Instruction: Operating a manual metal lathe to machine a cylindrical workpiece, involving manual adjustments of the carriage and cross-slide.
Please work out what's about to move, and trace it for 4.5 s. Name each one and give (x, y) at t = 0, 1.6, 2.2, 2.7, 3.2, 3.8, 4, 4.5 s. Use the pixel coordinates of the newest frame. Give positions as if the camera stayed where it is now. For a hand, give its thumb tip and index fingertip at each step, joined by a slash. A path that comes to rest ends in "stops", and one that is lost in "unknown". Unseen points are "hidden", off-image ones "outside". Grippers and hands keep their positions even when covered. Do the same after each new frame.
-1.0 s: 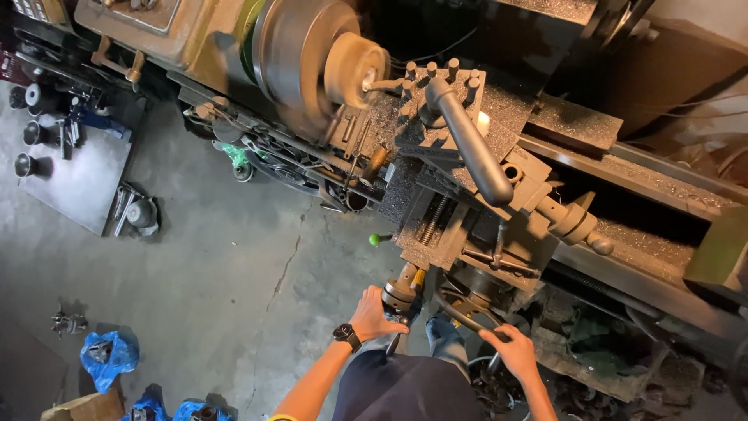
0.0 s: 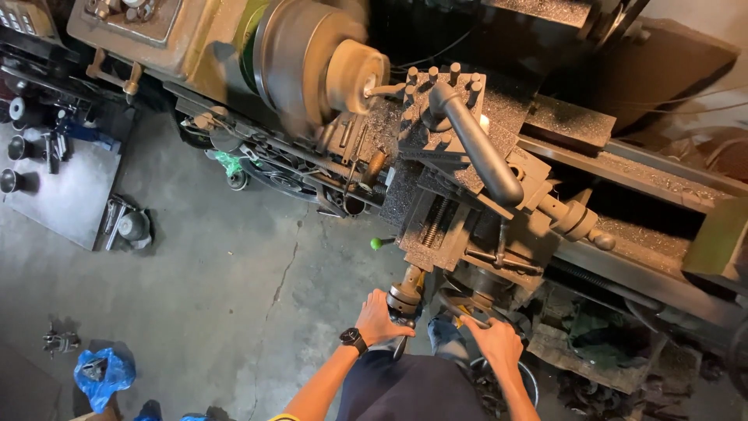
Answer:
large metal carriage handwheel: (475, 310) (475, 314) (484, 312) (491, 315) (500, 318) (510, 327) stops
cross-slide crank with round dial: (402, 304) (401, 304) (421, 314) stops
lathe carriage with tool post: (465, 191) (460, 188) (495, 183) (492, 195) (489, 211) (490, 204) (480, 204) (505, 203)
left hand: (413, 334)/(386, 308) (411, 333)/(382, 307) (282, 227)/(285, 236) (245, 199)/(244, 196) (291, 335)/(304, 352) (367, 314)/(370, 322) (341, 332)/(343, 345) (339, 323)/(339, 341)
right hand: (463, 317)/(487, 337) (505, 321)/(509, 316) (481, 340)/(504, 347) unknown

